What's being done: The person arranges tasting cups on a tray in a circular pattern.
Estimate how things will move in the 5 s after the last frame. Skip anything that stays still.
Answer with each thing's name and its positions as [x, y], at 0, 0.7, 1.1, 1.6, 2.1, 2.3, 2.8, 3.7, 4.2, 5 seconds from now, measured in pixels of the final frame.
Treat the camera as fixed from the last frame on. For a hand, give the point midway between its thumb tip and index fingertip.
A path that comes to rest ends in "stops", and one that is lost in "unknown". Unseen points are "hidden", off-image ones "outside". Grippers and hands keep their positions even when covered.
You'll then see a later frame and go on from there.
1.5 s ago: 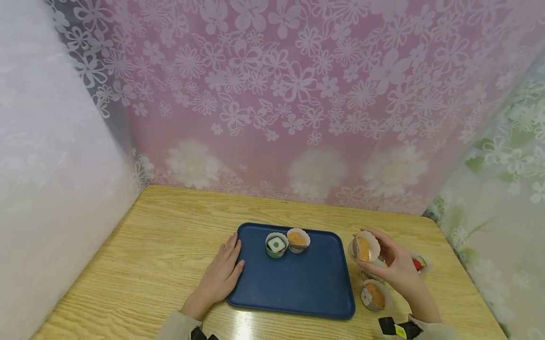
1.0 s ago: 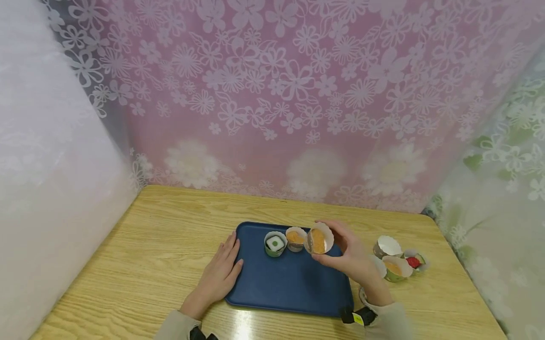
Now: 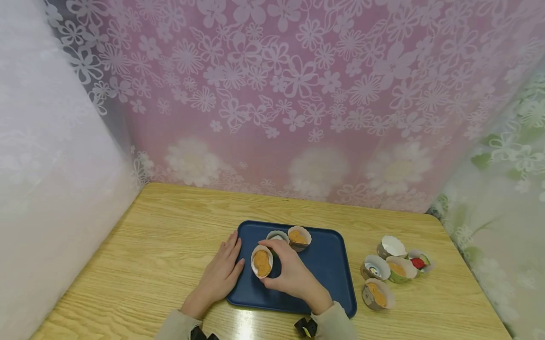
right hand: [265, 259] [264, 259] [264, 256] [266, 253] [268, 252] [271, 249] [298, 233] [377, 233] [394, 265] [381, 288]

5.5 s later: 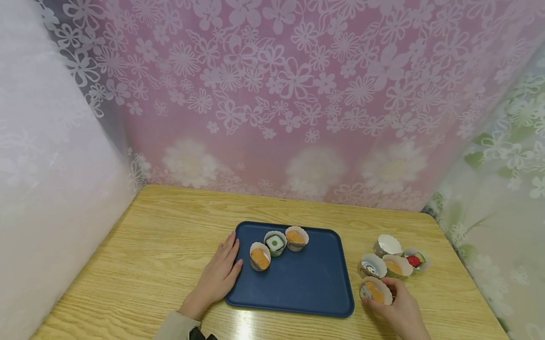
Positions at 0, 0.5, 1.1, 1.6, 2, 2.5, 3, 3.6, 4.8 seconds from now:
paper cup with orange sushi: [376, 293] [378, 293] [358, 275] [324, 263] [297, 267] [278, 278] [271, 280] stops
right hand: [376, 285] [377, 286] [357, 270] [324, 259] [297, 263] [280, 277] [274, 280] [271, 279] [331, 244]

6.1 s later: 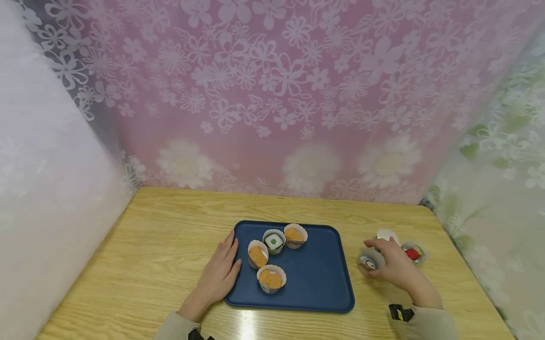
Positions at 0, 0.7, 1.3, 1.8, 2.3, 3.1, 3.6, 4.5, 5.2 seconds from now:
paper cup with round sushi roll: [370, 262] [368, 261] [356, 253] [333, 261] [311, 274] [299, 282] stops
right hand: [369, 257] [367, 259] [354, 249] [329, 258] [309, 274] [298, 283] [296, 283] [299, 280] [303, 273]

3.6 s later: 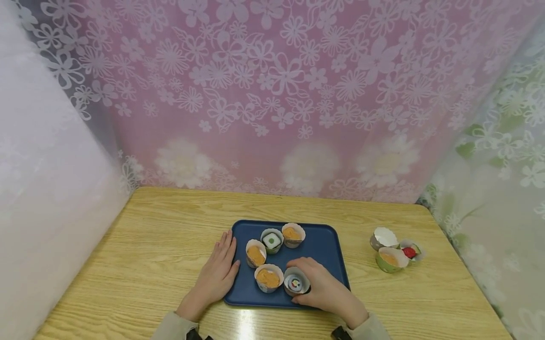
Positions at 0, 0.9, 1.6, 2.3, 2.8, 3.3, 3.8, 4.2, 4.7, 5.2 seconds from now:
green paper cup with red sushi: [410, 252] [410, 252] [410, 252] [410, 252] [410, 252] [410, 252] [412, 252] [412, 252] [418, 251] [418, 241]
right hand: [294, 282] [297, 279] [301, 272] [358, 235] [419, 226] [430, 241] [422, 249] [415, 247] [419, 247] [419, 234]

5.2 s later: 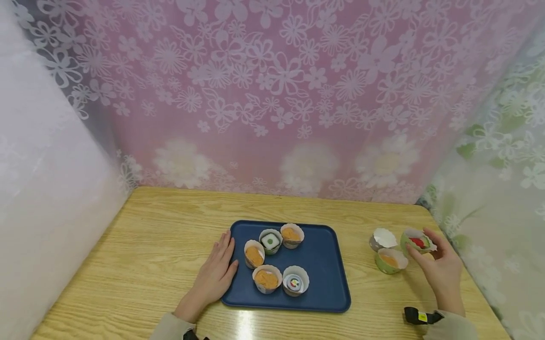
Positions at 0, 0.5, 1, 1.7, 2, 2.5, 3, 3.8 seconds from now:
green paper cup with red sushi: [418, 243] [388, 238] [358, 245] [323, 268] [320, 273] [319, 278] stops
right hand: [420, 236] [387, 235] [356, 243] [322, 266] [318, 272] [316, 277] [313, 278] [325, 259]

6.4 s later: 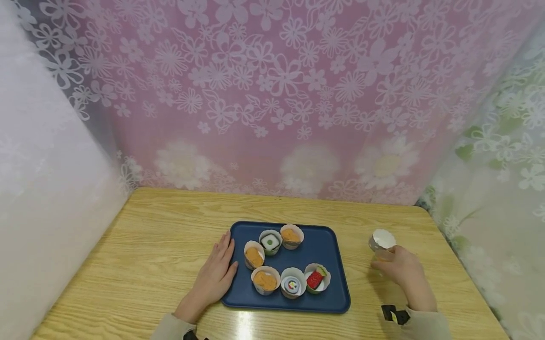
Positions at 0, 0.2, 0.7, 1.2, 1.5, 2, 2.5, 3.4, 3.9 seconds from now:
green paper cup with orange sushi: [383, 259] [376, 257] [347, 254] [329, 256] [326, 256] [322, 256] [318, 256] [319, 257] [322, 258]
right hand: [383, 258] [376, 257] [346, 252] [329, 251] [325, 250] [322, 253] [317, 251] [321, 244] [356, 220]

